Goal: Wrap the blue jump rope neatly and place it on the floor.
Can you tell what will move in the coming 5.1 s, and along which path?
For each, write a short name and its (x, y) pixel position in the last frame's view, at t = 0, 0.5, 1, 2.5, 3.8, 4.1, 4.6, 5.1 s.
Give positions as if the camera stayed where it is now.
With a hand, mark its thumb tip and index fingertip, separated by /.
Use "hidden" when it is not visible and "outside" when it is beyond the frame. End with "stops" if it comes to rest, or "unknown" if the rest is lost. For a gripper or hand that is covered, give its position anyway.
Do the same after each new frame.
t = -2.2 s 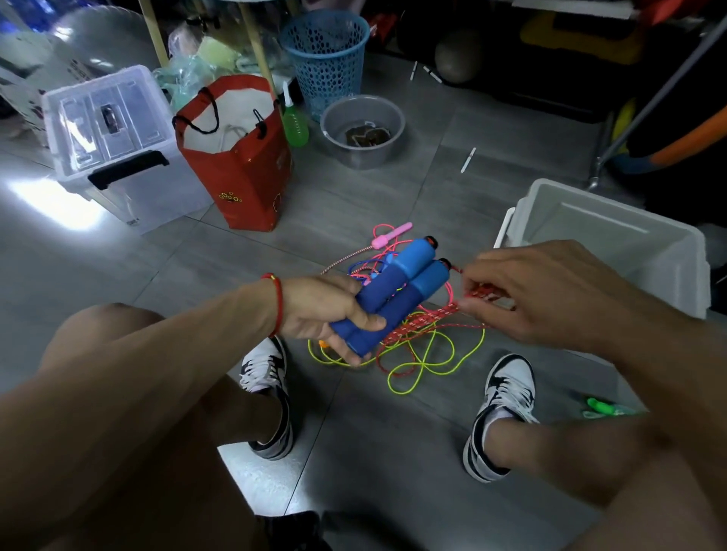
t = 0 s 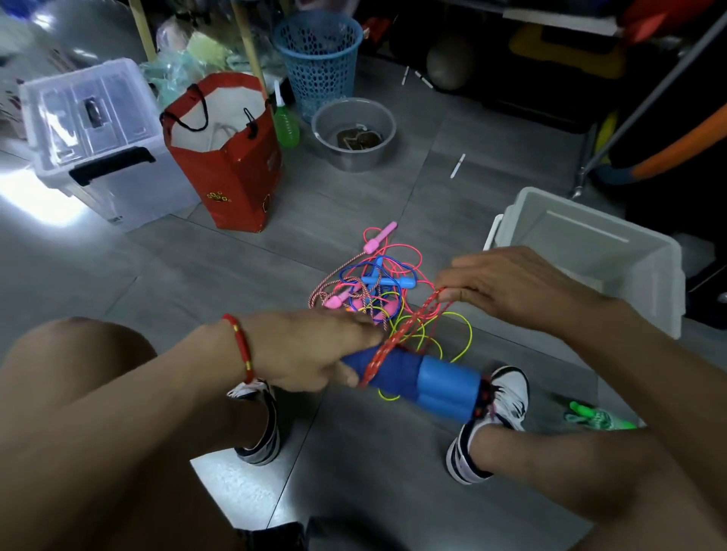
blue-handled jump rope with red cord: (409, 375) (367, 272) (364, 297) (372, 297) (410, 362) (412, 385) (403, 431) (360, 270)
left hand: (360, 373)/(372, 349) (352, 312)/(351, 305) (354, 324)/(340, 327) (364, 324)/(355, 328) (410, 383)/(379, 343) (405, 388)/(374, 355) (382, 425)/(360, 390) (347, 255)/(352, 290)
right hand: (439, 289)/(443, 287) (402, 341)/(400, 365) (482, 368)/(450, 348) (414, 342)/(426, 358) (413, 318)/(430, 328) (414, 344)/(418, 322) (405, 347)/(433, 371) (395, 300)/(389, 327)

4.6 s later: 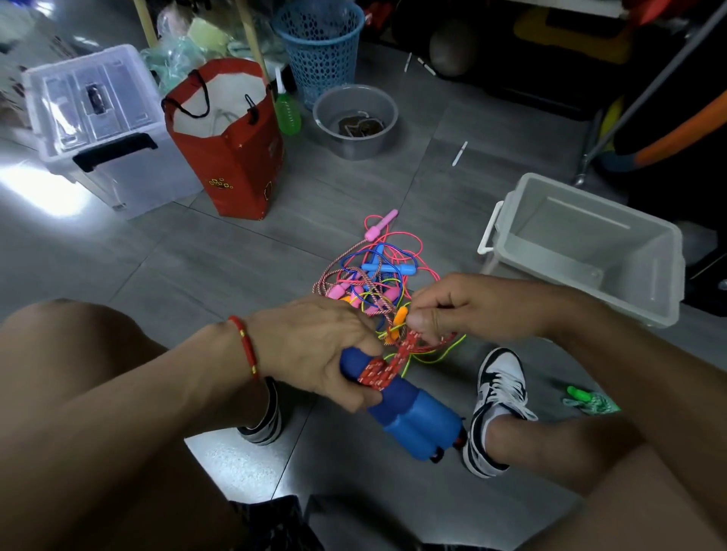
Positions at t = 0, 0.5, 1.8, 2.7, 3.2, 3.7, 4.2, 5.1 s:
blue-handled jump rope with red cord: (398, 400) (357, 247) (297, 217) (398, 217) (383, 237) (328, 222) (321, 214) (394, 237)
yellow jump rope with orange handles: (415, 339) (415, 339) (415, 339) (415, 339) (412, 319) (420, 318) (415, 318) (426, 323)
pink-handled jump rope with striped cord: (346, 285) (346, 285) (346, 285) (346, 285) (374, 305) (385, 284) (382, 282) (385, 301)
left hand: (378, 395)/(356, 363) (344, 232)/(349, 269) (312, 219)/(295, 216) (415, 219)/(412, 228) (394, 245)/(390, 235) (347, 233)/(332, 219) (339, 220)/(325, 209) (407, 243)/(409, 226)
right hand: (399, 319)/(427, 344) (391, 277)/(385, 303) (468, 276)/(483, 284) (421, 256)/(413, 258) (462, 266)/(464, 272) (470, 255)/(464, 258) (447, 252)/(434, 258) (434, 247)/(432, 246)

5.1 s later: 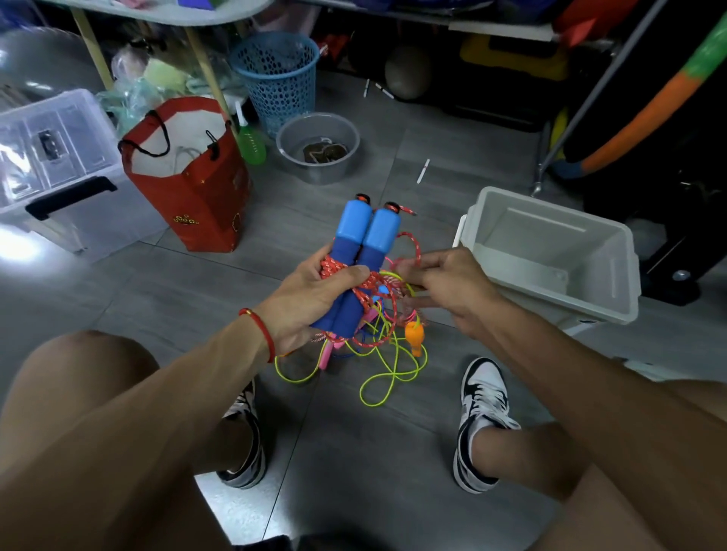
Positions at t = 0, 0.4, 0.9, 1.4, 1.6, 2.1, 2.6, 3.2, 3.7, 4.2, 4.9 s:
blue-handled jump rope with red cord: (356, 266) (297, 245) (311, 252) (297, 250) (295, 252) (279, 264) (286, 241) (283, 250) (261, 248) (236, 232) (300, 265)
yellow jump rope with orange handles: (392, 350) (359, 339) (362, 353) (359, 347) (357, 347) (368, 333) (391, 319) (350, 295) (351, 293) (370, 346) (355, 359)
pink-handled jump rope with striped cord: (341, 339) (336, 321) (337, 326) (339, 315) (337, 316) (333, 309) (339, 283) (321, 271) (330, 307) (339, 338) (322, 337)
left hand: (368, 272)/(369, 254) (313, 240)/(318, 234) (324, 250)/(336, 245) (314, 249)/(325, 246) (311, 252)/(323, 251) (292, 262)/(302, 256) (300, 240)/(310, 228) (299, 249)/(291, 243) (280, 247)/(271, 239) (252, 223)/(253, 215) (309, 270)/(335, 254)
right hand: (396, 272)/(395, 271) (452, 246)/(446, 256) (365, 303)/(365, 276) (339, 308)/(351, 298) (342, 304)/(354, 299) (349, 271)/(364, 278) (369, 209)/(384, 220) (396, 145)/(407, 140) (447, 158)/(451, 170) (470, 288)/(483, 298) (334, 300)/(315, 279)

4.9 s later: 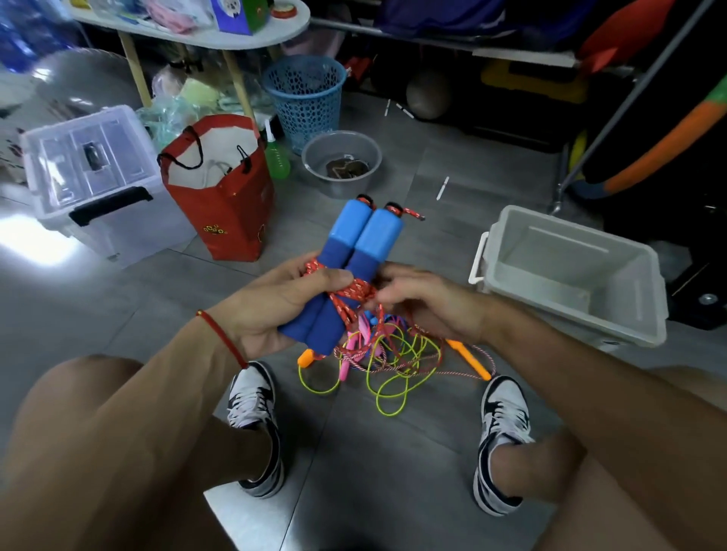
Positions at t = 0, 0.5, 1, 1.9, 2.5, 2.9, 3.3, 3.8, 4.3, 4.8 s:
blue-handled jump rope with red cord: (343, 276) (333, 277) (350, 294) (356, 288) (352, 305) (394, 369) (410, 386) (357, 301) (366, 293) (385, 308)
left hand: (354, 282)/(376, 267) (349, 280)/(360, 278) (362, 299)/(380, 297) (367, 297)/(371, 287) (360, 321)/(344, 314) (404, 391)/(394, 357) (418, 405)/(403, 374) (364, 305)/(363, 310) (380, 308)/(361, 290) (385, 293)/(391, 282)
right hand: (377, 311)/(352, 291) (431, 311)/(438, 312) (377, 315)/(361, 312) (397, 306)/(400, 334) (416, 339)/(407, 331) (389, 342)/(397, 329) (402, 348)/(406, 339) (391, 313)/(389, 341) (390, 303)/(390, 344) (389, 275)/(405, 328)

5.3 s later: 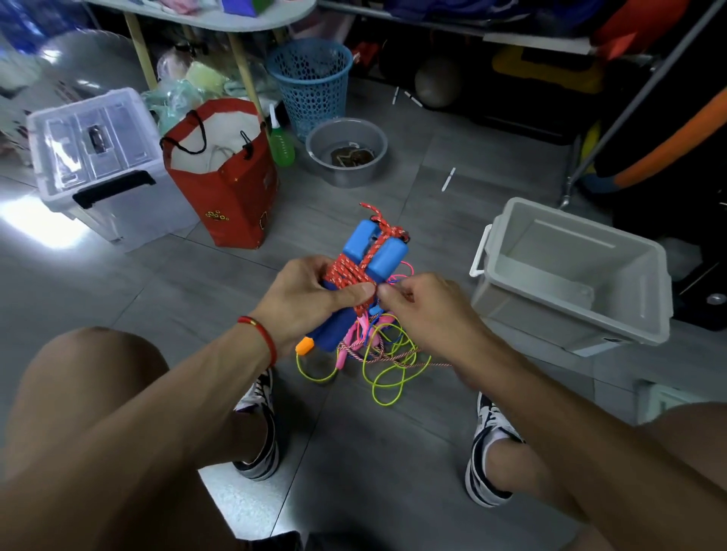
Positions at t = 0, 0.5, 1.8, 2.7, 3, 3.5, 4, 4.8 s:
blue-handled jump rope with red cord: (356, 278) (384, 267) (362, 297) (353, 297) (357, 289) (350, 283) (351, 292) (361, 294)
left hand: (373, 288)/(356, 287) (382, 302)/(371, 263) (362, 284)/(386, 288) (381, 283)/(382, 286) (360, 284)/(354, 274) (361, 273)/(344, 268) (360, 282)/(348, 280) (371, 281)/(360, 277)
right hand: (383, 281)/(395, 309) (363, 268)/(395, 313) (375, 282)/(378, 306) (373, 293)/(381, 309) (386, 292)/(386, 300) (374, 294)/(370, 282) (369, 306)/(370, 297) (380, 300)/(383, 298)

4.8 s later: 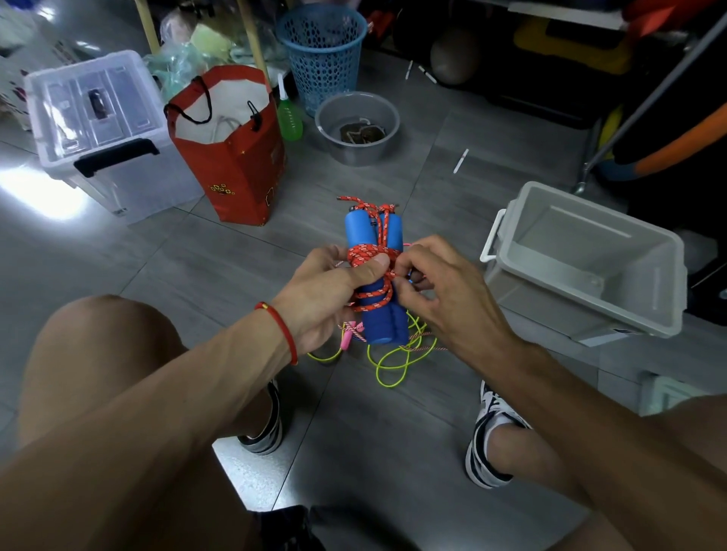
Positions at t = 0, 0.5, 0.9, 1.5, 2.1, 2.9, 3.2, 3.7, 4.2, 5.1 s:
blue-handled jump rope with red cord: (376, 274) (372, 280) (370, 273) (372, 264) (362, 266) (366, 250) (365, 243) (367, 235) (369, 226) (475, 238)
left hand: (389, 261)/(375, 256) (381, 264)/(375, 265) (380, 254)/(369, 255) (380, 242)/(372, 249) (372, 245)/(368, 253) (370, 232)/(374, 241) (364, 229)/(367, 235) (373, 235)/(365, 217) (383, 232)/(371, 218) (483, 256)/(475, 218)
right hand: (397, 282)/(399, 279) (397, 292)/(392, 265) (392, 278)/(388, 270) (396, 271)/(390, 260) (387, 271)/(388, 266) (403, 256)/(405, 248) (401, 258)/(406, 251) (398, 254)/(403, 258) (395, 251)/(396, 268) (492, 221)/(490, 210)

